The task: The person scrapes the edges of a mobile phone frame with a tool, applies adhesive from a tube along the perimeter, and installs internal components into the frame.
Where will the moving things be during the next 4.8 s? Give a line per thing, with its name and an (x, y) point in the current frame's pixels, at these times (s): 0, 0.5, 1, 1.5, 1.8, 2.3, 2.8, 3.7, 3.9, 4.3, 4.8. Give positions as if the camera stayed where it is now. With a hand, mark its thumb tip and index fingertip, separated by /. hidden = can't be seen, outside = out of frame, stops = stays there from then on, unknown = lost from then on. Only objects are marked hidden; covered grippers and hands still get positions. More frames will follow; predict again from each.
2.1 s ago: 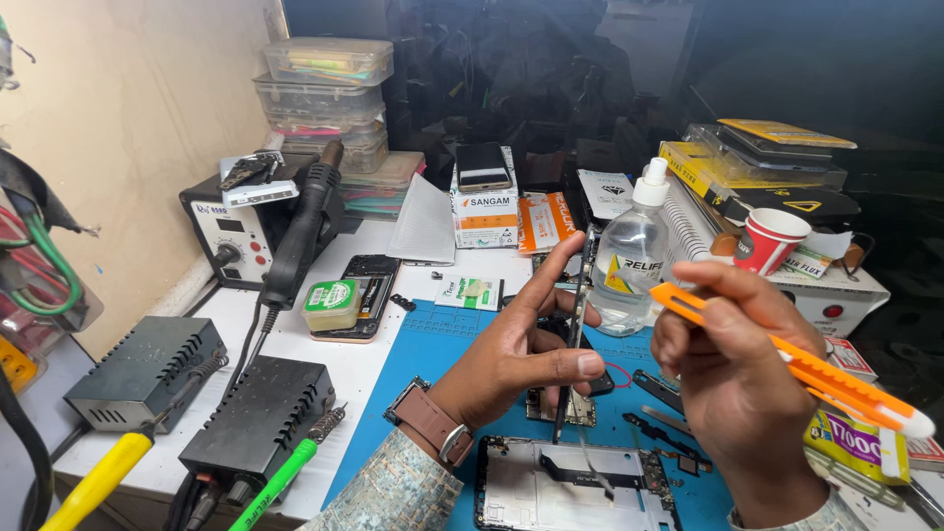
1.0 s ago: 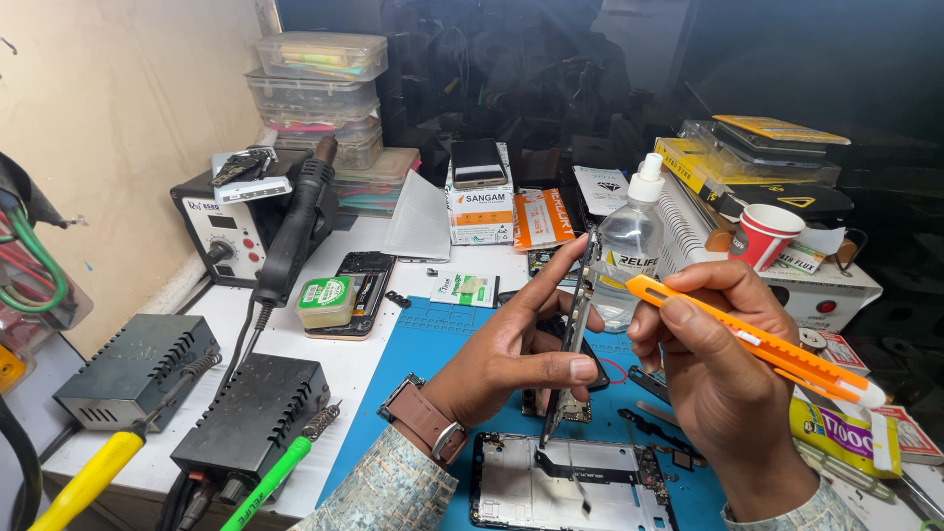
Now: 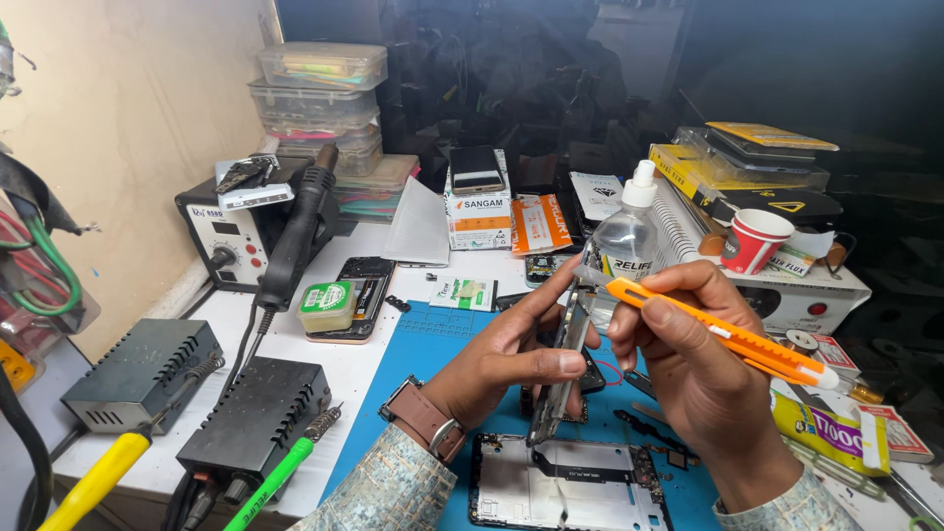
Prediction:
orange utility knife: (718, 330) (737, 337) (725, 350) (718, 351) stops
left hand: (571, 364)/(578, 256) (562, 350)/(564, 249) (569, 348)/(554, 240) (562, 346)/(554, 239) (569, 346)/(556, 240) (567, 346)/(550, 241) (579, 344)/(548, 237) (571, 335)/(547, 238) (579, 336)/(547, 239) stops
right hand: (666, 306)/(648, 289) (671, 310)/(657, 295) (652, 326)/(643, 309) (645, 329)/(636, 312) (648, 327)/(640, 312) (648, 328)/(639, 311) (659, 321)/(639, 311) (650, 320)/(640, 309) stops

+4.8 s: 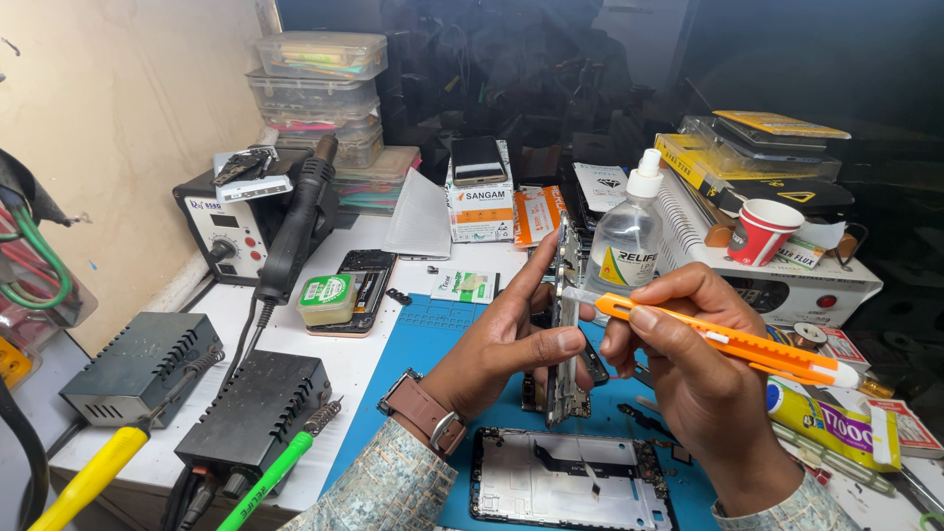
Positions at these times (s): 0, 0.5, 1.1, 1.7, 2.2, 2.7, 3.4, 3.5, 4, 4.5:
orange utility knife: (723, 339) (718, 332) (710, 323) (713, 329) (717, 338) (712, 341) (713, 337) (711, 340) (758, 337) (695, 386)
grey metal phone display frame: (563, 319) (565, 321) (563, 321) (562, 321) (563, 321) (564, 323) (564, 319) (562, 319) (554, 313) (541, 310)
left hand: (580, 334)/(550, 235) (575, 340)/(551, 234) (576, 344)/(548, 231) (574, 340)/(549, 228) (579, 342)/(553, 231) (578, 342)/(560, 235) (584, 346)/(542, 224) (586, 348)/(541, 222) (578, 338)/(528, 215) (563, 336)/(521, 220)
right hand: (653, 314)/(642, 301) (653, 306)/(639, 298) (660, 298)/(636, 292) (658, 304)/(640, 295) (653, 304)/(639, 291) (651, 311)/(639, 294) (650, 306)/(636, 293) (648, 306)/(635, 292) (691, 284)/(693, 269) (734, 391)/(666, 352)

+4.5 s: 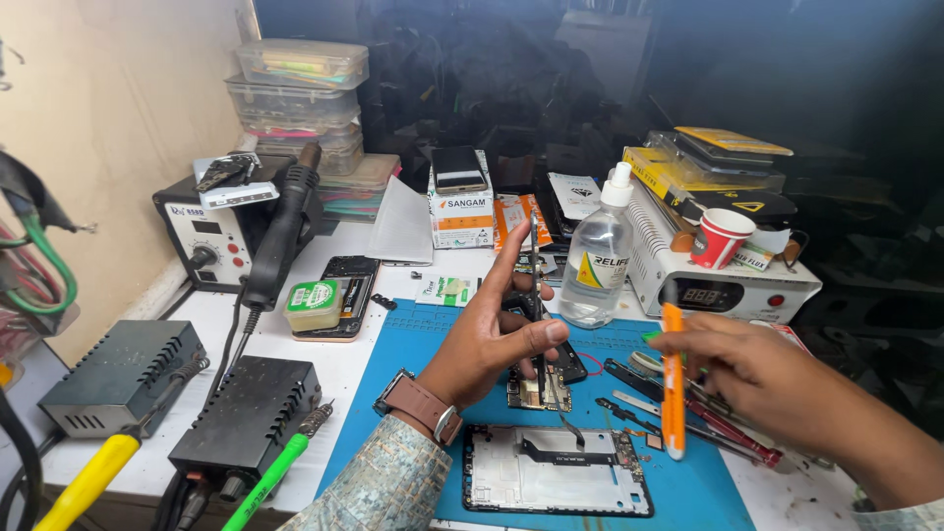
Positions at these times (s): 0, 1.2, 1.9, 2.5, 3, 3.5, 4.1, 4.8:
orange utility knife: (673, 376) (745, 394) stops
grey metal phone display frame: (537, 307) (511, 318) (526, 310) (530, 315) (472, 308) (447, 366) (442, 389) (442, 389)
tiny button flex cable: hidden hidden (531, 293) hidden hidden (580, 332) (569, 358) (473, 372)
left hand: (559, 329)/(517, 224) (567, 341)/(525, 218) (569, 342)/(521, 215) (563, 335)/(511, 218) (448, 281)/(477, 264) (415, 341)/(409, 335) (567, 349)/(559, 340) (464, 356)/(463, 373)
right hand: (706, 380)/(647, 346) (539, 293)/(542, 293) (542, 289)/(546, 299) (572, 315)/(568, 321) (602, 315)/(604, 319) (583, 345)/(582, 348) (578, 362)/(574, 363) (574, 367)/(568, 353)

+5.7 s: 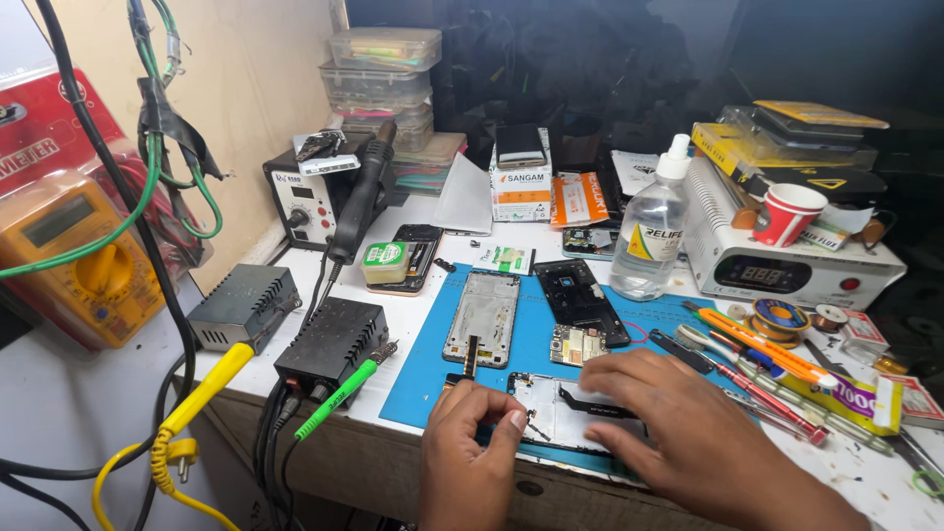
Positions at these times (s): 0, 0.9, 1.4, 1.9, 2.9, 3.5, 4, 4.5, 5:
black-edged phone frame with black ribbon cable: (572, 417) (594, 415) (597, 338) (600, 343) (598, 345) stops
tiny button flex cable: (534, 425) (523, 415) (533, 315) (540, 322) stops
left hand: (518, 418)/(514, 415) (501, 405)/(505, 409) (524, 306)/(526, 310) (530, 316)/(532, 316) (530, 317)/(530, 318) stops
right hand: (595, 436)/(590, 395) (600, 411)/(579, 385) (614, 337)/(605, 322) (621, 343)/(613, 321) (620, 344)/(605, 322) (618, 348)/(604, 324) stops

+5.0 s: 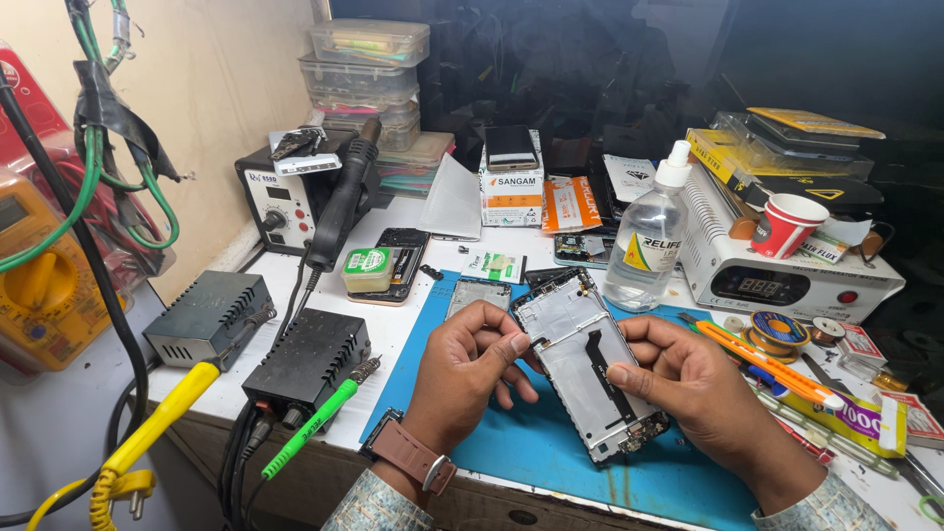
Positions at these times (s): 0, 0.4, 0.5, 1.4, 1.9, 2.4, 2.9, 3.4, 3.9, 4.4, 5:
black-edged phone frame with black ribbon cable: (590, 364) (594, 361) (600, 359) (625, 346) (612, 355) (540, 374) (539, 383) (538, 382) (552, 407) (547, 425) (547, 425)
yellow T-7000 glue tube: (845, 417) (845, 417) (845, 417) (845, 417) (845, 417) (845, 417) (834, 404) (893, 358) (679, 410) (646, 416) (662, 404)
small blue glue cap: hidden hidden hidden hidden hidden hidden hidden (804, 292) (582, 386) (556, 406) (557, 415)
tiny button flex cable: (537, 342) (536, 344) (537, 349) (524, 414) hidden hidden hidden hidden hidden hidden hidden
left hand: (522, 335)/(519, 338) (523, 337)/(521, 341) (517, 335)/(520, 341) (514, 400)/(506, 394) (591, 371)/(589, 350) (514, 379)/(528, 358) (521, 386)/(535, 361) (522, 387)/(535, 361) (560, 420)/(570, 371) (551, 411)/(546, 407) (560, 423)/(550, 419)
right hand: (614, 370)/(598, 340) (618, 365)/(602, 335) (623, 363)/(607, 333) (641, 351)/(626, 320) (627, 368)/(616, 334) (851, 340)/(841, 326) (824, 413)/(817, 372) (896, 375)/(880, 334) (672, 419)/(679, 380) (645, 431)/(654, 393) (680, 415)/(687, 370)

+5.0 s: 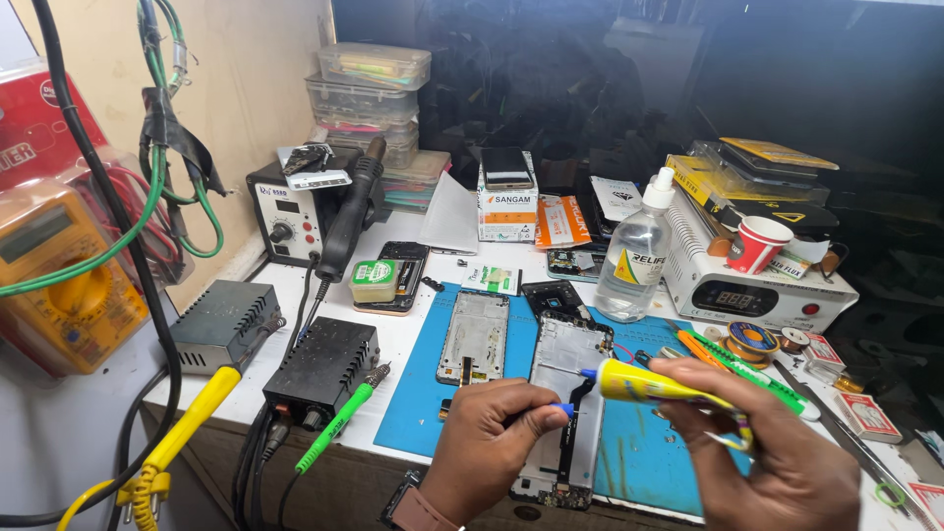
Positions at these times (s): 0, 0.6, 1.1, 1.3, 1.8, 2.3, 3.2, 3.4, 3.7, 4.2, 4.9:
yellow T-7000 glue tube: (664, 392) (620, 382) (622, 381) (622, 381) (624, 382) (628, 382) (617, 377) (614, 376) (610, 378) (614, 375) (693, 453)
small blue glue cap: (565, 410) (567, 415) (569, 415) (570, 417) (570, 415) (569, 416) (569, 417) (569, 417) (569, 417) (570, 419) (610, 431)
left hand: (568, 416)/(558, 415) (569, 423)/(563, 415) (570, 423)/(565, 417) (571, 422)/(564, 419) (571, 423)/(563, 417) (571, 423)/(563, 419) (571, 422)/(564, 420) (570, 423)/(563, 421) (569, 422)/(560, 420) (570, 424)/(562, 419) (609, 439)/(598, 437)
right hand: (677, 406)/(682, 366) (632, 395)/(624, 355) (635, 396)/(626, 357) (635, 395)/(625, 356) (639, 401)/(627, 360) (644, 402)/(631, 361) (632, 394)/(622, 354) (631, 392)/(621, 354) (630, 392)/(617, 354) (642, 388)/(631, 348) (696, 456)/(687, 433)

